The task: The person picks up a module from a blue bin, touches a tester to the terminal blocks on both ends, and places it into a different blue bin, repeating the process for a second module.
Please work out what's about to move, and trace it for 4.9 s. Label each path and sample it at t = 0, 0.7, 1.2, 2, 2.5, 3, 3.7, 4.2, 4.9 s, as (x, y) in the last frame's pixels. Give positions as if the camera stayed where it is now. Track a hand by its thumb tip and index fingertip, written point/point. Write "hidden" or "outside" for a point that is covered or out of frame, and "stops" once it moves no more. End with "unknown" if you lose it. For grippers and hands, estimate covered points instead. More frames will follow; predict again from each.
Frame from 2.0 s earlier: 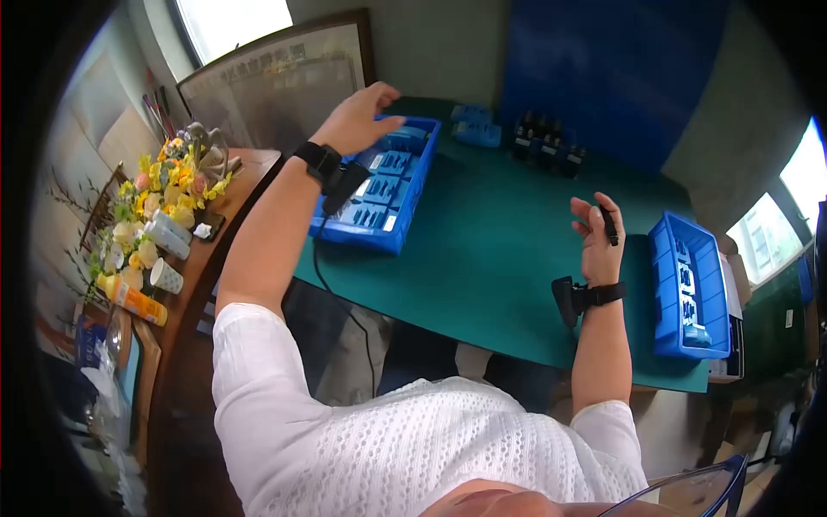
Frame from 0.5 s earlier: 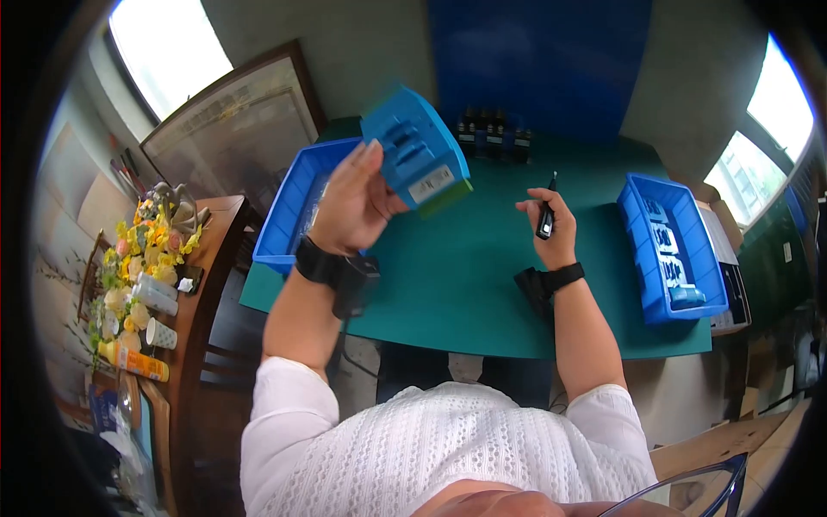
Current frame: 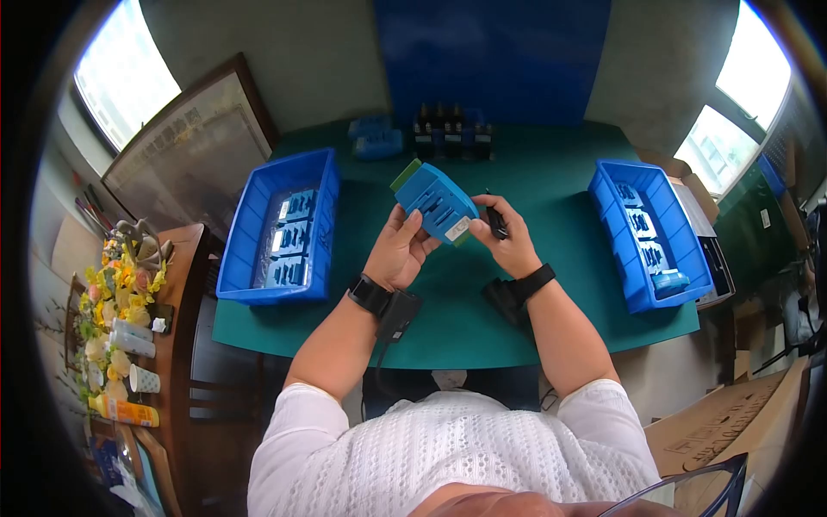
blue module with green terminal blocks: (435, 203) (433, 217) (424, 214) (441, 233) (441, 232) (440, 229) (432, 217) (438, 220) (442, 224)
black tester pen: (495, 218) (483, 224) (479, 230) (492, 222) (492, 222) (491, 223) (520, 213) (534, 211) (529, 217)
left hand: (416, 209)/(421, 193) (403, 218)/(420, 208) (404, 212)/(411, 198) (423, 220)/(428, 206) (432, 231)/(426, 205) (432, 234)/(428, 205) (428, 237)/(425, 206) (431, 241)/(430, 211) (433, 244)/(439, 214)
right hand: (469, 223)/(476, 204) (456, 247)/(460, 214) (452, 252)/(453, 222) (461, 229)/(471, 211) (460, 231)/(470, 212) (460, 234)/(470, 214) (501, 204)/(500, 187) (540, 199)/(519, 202) (517, 205)/(510, 208)

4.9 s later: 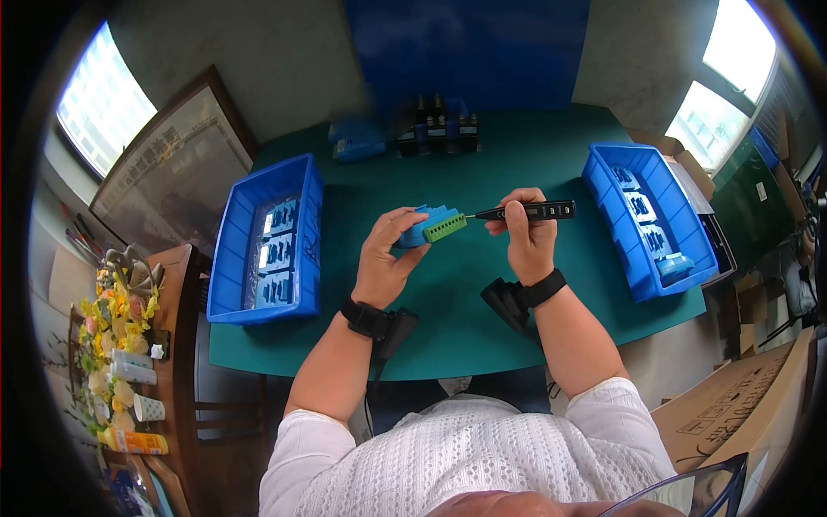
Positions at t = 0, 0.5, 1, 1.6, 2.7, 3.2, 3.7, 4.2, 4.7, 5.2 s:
black tester pen: (525, 212) (524, 212) (525, 214) (522, 214) (518, 219) (516, 221) (514, 224) stops
right hand: (510, 200)/(504, 204) (512, 202)/(505, 206) (511, 204)/(504, 206) (508, 205)/(501, 207) (497, 213)/(496, 211) (494, 217)/(495, 213) (494, 222)/(493, 214) stops

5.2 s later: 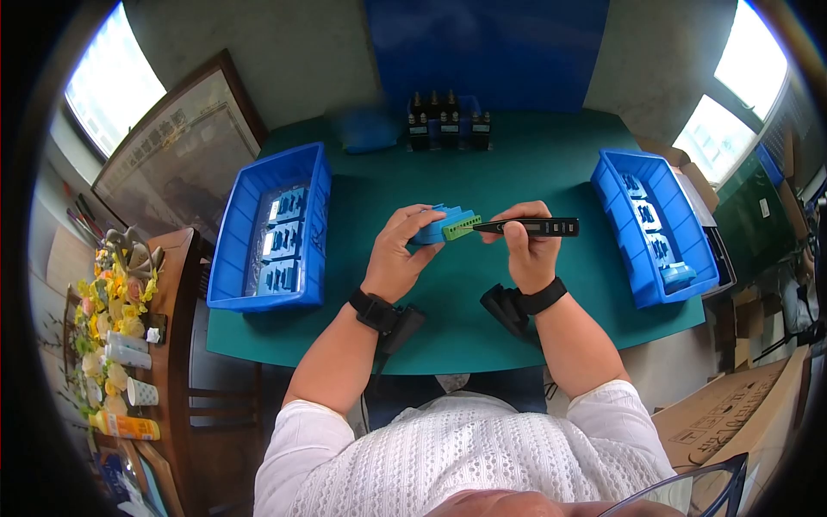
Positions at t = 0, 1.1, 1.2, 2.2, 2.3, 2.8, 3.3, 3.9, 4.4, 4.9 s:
blue module with green terminal blocks: (446, 225) (429, 225) (430, 227) (450, 241) (450, 241) (448, 246) stops
black tester pen: (526, 226) (532, 203) (532, 204) (533, 210) (532, 210) (520, 224) stops
left hand: (439, 247)/(443, 216) (418, 223)/(422, 206) (422, 228)/(420, 205) (448, 250)/(434, 206) (448, 250)/(433, 205) (448, 256)/(434, 207) (447, 251)/(437, 210) (449, 250)/(439, 211) unknown
right hand: (505, 223)/(504, 215) (536, 189)/(516, 192) unknown

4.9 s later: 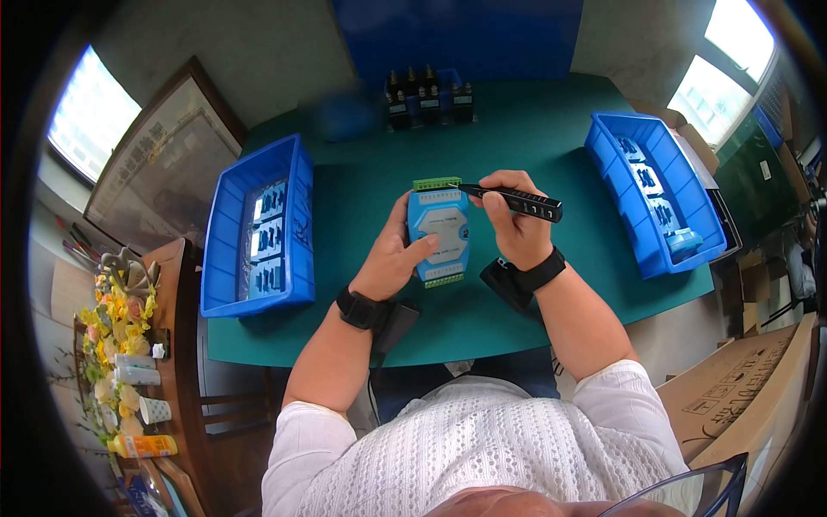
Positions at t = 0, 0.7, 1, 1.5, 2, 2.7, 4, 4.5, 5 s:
black tester pen: (510, 199) (514, 205) (514, 206) (507, 203) (501, 205) (503, 203) (495, 216) (497, 212) (501, 211)
right hand: (481, 195)/(483, 183) (470, 209)/(490, 186) (471, 209)/(489, 188) (469, 206)/(480, 187) (469, 203)/(474, 188) (469, 203)/(476, 188) (466, 213)/(470, 202) (466, 211)/(472, 198) (468, 210)/(476, 195)

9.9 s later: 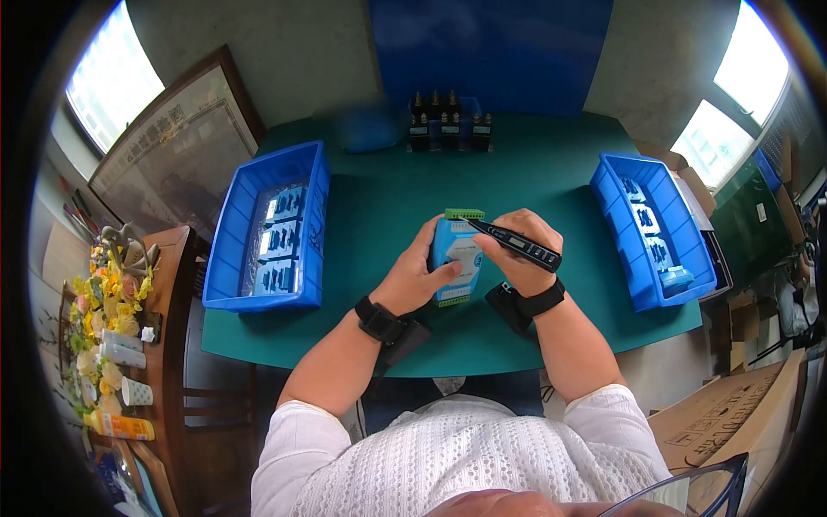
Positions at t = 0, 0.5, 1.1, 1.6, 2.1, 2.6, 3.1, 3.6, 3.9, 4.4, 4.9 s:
blue module with green terminal blocks: (459, 257) (459, 258) (459, 259) (455, 256) (453, 256) (441, 243) (420, 217) (405, 214) stops
black tester pen: (514, 242) (516, 240) (516, 241) (511, 237) (505, 240) (519, 232) (522, 225) (514, 244) (510, 257) (503, 267) (497, 267)
left hand: (462, 266)/(448, 217) (463, 267)/(449, 217) (463, 267)/(451, 219) (458, 265)/(446, 217) (457, 265)/(447, 218) (439, 240)/(423, 217) (397, 210)/(411, 199) (377, 208)/(389, 192) (374, 212)/(388, 192) (375, 217)/(382, 190) (379, 218)/(383, 191)
right hand: (474, 237)/(498, 232) (473, 241)/(497, 228) (474, 242)/(497, 228) (475, 237)/(488, 222) (475, 237)/(483, 225) (486, 228)/(495, 217) (507, 218)/(501, 216) (499, 238)/(493, 233) (494, 257)/(492, 247) (475, 275)/(480, 258) (464, 277)/(471, 259)

